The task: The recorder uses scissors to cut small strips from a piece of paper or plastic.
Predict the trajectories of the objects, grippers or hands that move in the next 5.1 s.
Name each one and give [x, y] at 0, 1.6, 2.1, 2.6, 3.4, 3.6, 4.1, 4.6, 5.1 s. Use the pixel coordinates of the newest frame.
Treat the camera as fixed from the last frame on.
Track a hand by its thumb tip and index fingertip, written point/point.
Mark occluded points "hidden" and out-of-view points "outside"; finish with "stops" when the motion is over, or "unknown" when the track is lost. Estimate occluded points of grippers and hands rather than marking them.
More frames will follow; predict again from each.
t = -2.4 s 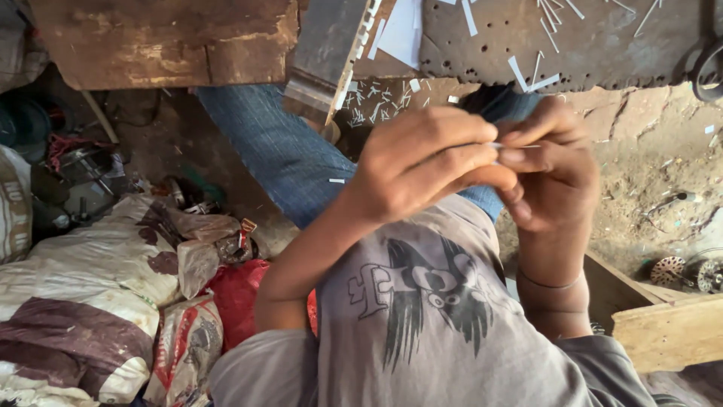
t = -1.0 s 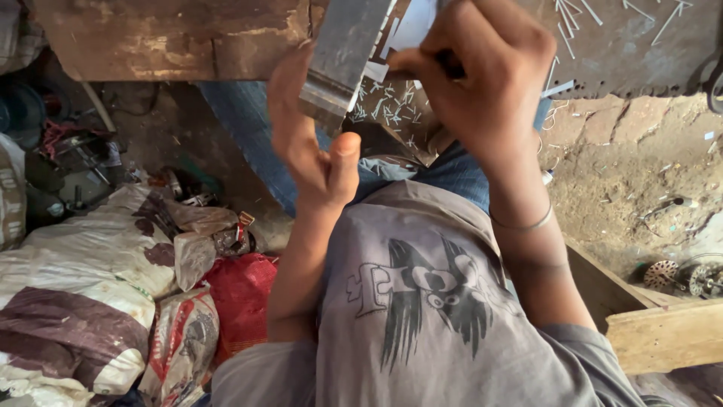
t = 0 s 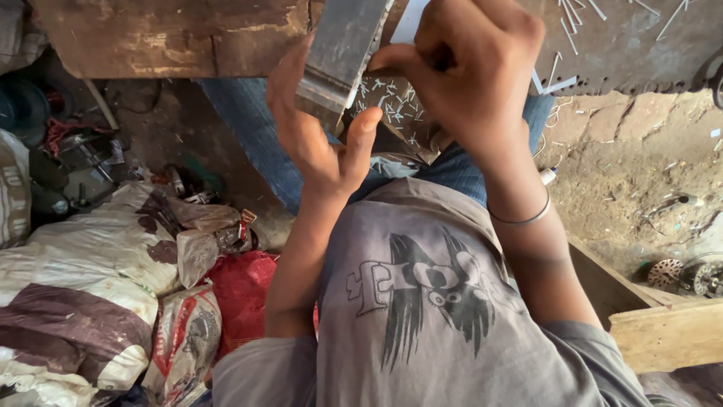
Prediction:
large black metal scissors: [719, 68] outside [719, 90] [561, 153] [541, 161] [536, 155] [534, 161] [539, 170] [545, 160]
metal stator block with yellow label: [342, 47] [352, 16] stops
small white paper piece: hidden hidden hidden outside [600, 37] [603, 36] [579, 10] [593, 58] [569, 48]
left hand: [379, 114]/[316, 60] outside/[403, 1] unknown
right hand: [371, 54]/[443, 61] outside [646, 158]/[721, 117] [555, 247]/[566, 135] [524, 238]/[561, 137] [487, 216]/[539, 124] [512, 236]/[535, 147] [517, 242]/[558, 150] [508, 221]/[573, 153]

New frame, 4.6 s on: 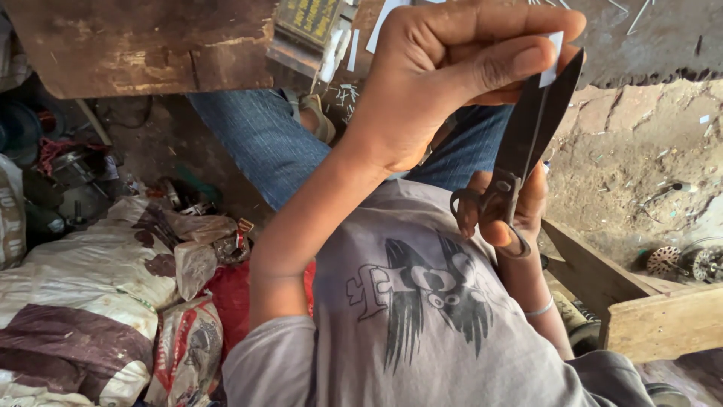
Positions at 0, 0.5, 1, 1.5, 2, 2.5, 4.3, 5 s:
large black metal scissors: [515, 167] [521, 158] [701, 47] [696, 65] stops
metal stator block with yellow label: [307, 28] [307, 28] [307, 28] [307, 28] [307, 28] [307, 28] hidden [324, 32]
small white paper piece: [551, 57] [531, 48] [526, 95] [485, 166] [473, 164] hidden [371, 18] [421, 89]
left hand: [532, 60]/[550, 33] [517, 47]/[536, 20] [508, 123]/[505, 125] [485, 181]/[486, 148] [477, 203]/[476, 160] [436, 136]/[404, 153] unknown
right hand: [502, 240]/[536, 146] [491, 219]/[551, 148] [683, 93]/[695, 53] [519, 156]/[523, 154] [494, 155]/[497, 160] [416, 168]/[438, 139] [392, 33]/[401, 20] [388, 26]/[381, 22]

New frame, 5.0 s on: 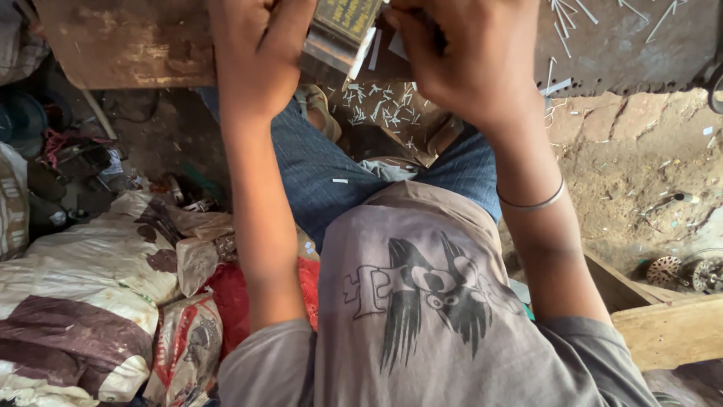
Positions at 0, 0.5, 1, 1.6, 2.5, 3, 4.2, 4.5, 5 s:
large black metal scissors: [717, 70] [717, 70] outside [535, 158] [506, 154] [508, 149] [533, 159] [525, 173] [523, 179]
small white paper piece: [439, 86] [469, 131] [489, 90] [528, 59] [532, 60] [540, 56] [529, 25] [536, 18] [559, 44]
left hand: outside/[288, 18] [441, 136]/[439, 100] [479, 92]/[488, 76] [515, 63]/[517, 69] [521, 63]/[517, 77] [533, 60]/[525, 74] [529, 35]/[532, 21] [518, 32]/[520, 29] [538, 52]/[555, 30]
right hand: [409, 20]/[403, 16] [496, 141]/[491, 142] outside [503, 235]/[571, 155] [459, 223]/[530, 153] [457, 217]/[533, 149] [482, 224]/[553, 144] [486, 239]/[540, 155] [508, 250]/[552, 165]

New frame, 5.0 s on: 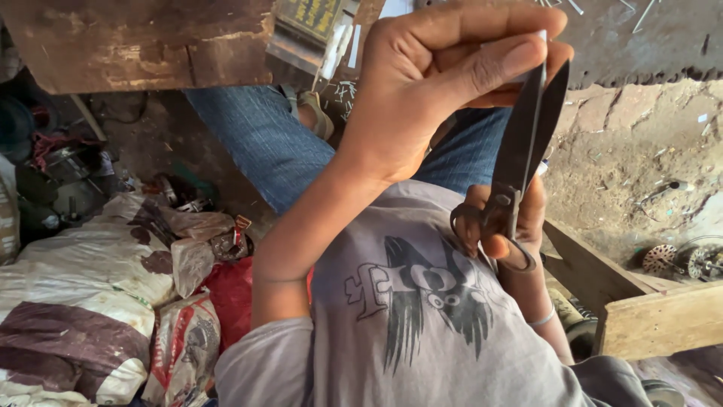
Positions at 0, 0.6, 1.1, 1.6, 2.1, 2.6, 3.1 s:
large black metal scissors: [512, 181] [510, 178] [517, 162] [715, 66] [700, 90] stops
small white paper piece: [541, 45] [549, 46] [538, 41] [522, 88] [497, 149] [429, 44] [367, 25]
left hand: [519, 53]/[537, 30] [528, 60]/[540, 38] [524, 52]/[541, 37] [509, 109]/[515, 102] [500, 181]/[499, 148] [329, 139]/[296, 113] [225, 93]/outside
right hand: [499, 252]/[542, 165] [491, 247]/[537, 168] [486, 226]/[531, 148] [591, 139]/[631, 103] [522, 146]/[525, 141] [434, 57]/[453, 35] [396, 30]/[392, 37]

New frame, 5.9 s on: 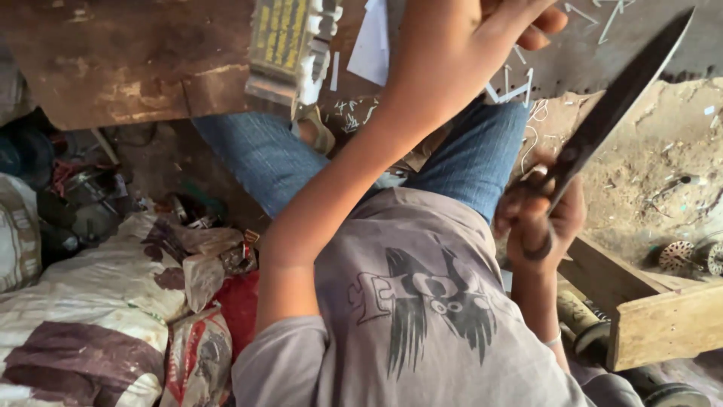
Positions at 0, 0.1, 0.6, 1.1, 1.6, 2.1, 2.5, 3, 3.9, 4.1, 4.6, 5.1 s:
large black metal scissors: [582, 145] [554, 138] [496, 134] [486, 132] [482, 132] [478, 131] [476, 131] [475, 129] [496, 146] [475, 165] [491, 175] [493, 176]
small white paper piece: hidden hidden [496, 26] [488, 41] [486, 39] [479, 42] [474, 49] [477, 50] [457, 36] [468, 41] [494, 70] [438, 43]
left hand: outside outside [479, 40]/[489, 25] [476, 50]/[479, 39] [473, 52]/[478, 43] [456, 46]/[456, 36] [449, 46]/[448, 40] [455, 50]/[454, 42] [430, 36]/[444, 35] [432, 37]/[451, 37] [476, 80]/[494, 50] [457, 46]/[460, 32]
right hand: [530, 197]/[533, 169] [514, 214]/[550, 144] [467, 224]/[517, 126] [458, 217]/[511, 126] [456, 220]/[509, 124] [454, 218]/[505, 125] [451, 216]/[504, 126] [441, 206]/[505, 133] [457, 214]/[530, 138] [469, 235]/[489, 147] [489, 244]/[512, 160] [468, 231]/[493, 166]

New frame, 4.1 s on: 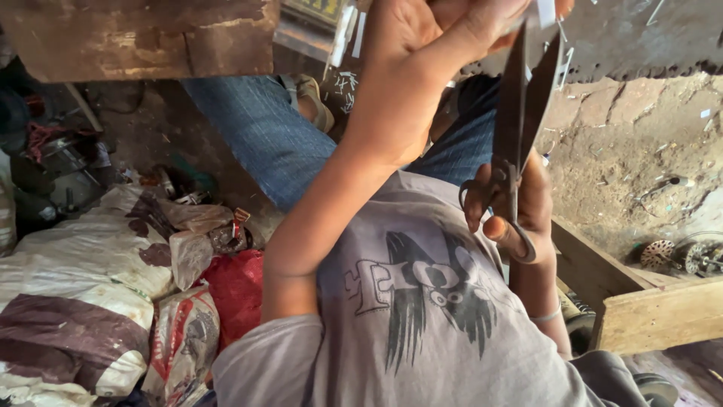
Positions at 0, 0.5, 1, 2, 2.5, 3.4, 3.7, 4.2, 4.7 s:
large black metal scissors: [512, 156] [527, 168] [531, 168] [530, 172] [663, 80] [700, 67] stops
metal stator block with yellow label: [312, 17] [312, 17] [312, 17] [312, 17] [312, 17] [312, 17] [312, 17] [320, 30] [337, 45]
small white paper piece: [546, 12] [570, 49] [504, 13] [575, 65] [537, 23] [517, 139] [475, 101] [400, 33] hidden
left hand: [505, 4]/[525, 6] [549, 58]/[570, 27] [527, 19]/[530, 3] [556, 67]/[573, 40] [507, 45]/[517, 23] [503, 178]/[518, 148] [485, 151]/[472, 127] [362, 60]/[304, 8] [361, 114]/[308, 26]
right hand: [495, 230]/[520, 138] [511, 240]/[544, 154] [492, 225]/[522, 159] [519, 245]/[555, 165] [613, 124]/[677, 82] [549, 134]/[552, 138] [486, 139]/[498, 125] [414, 46]/[426, 36] [399, 33]/[402, 38]

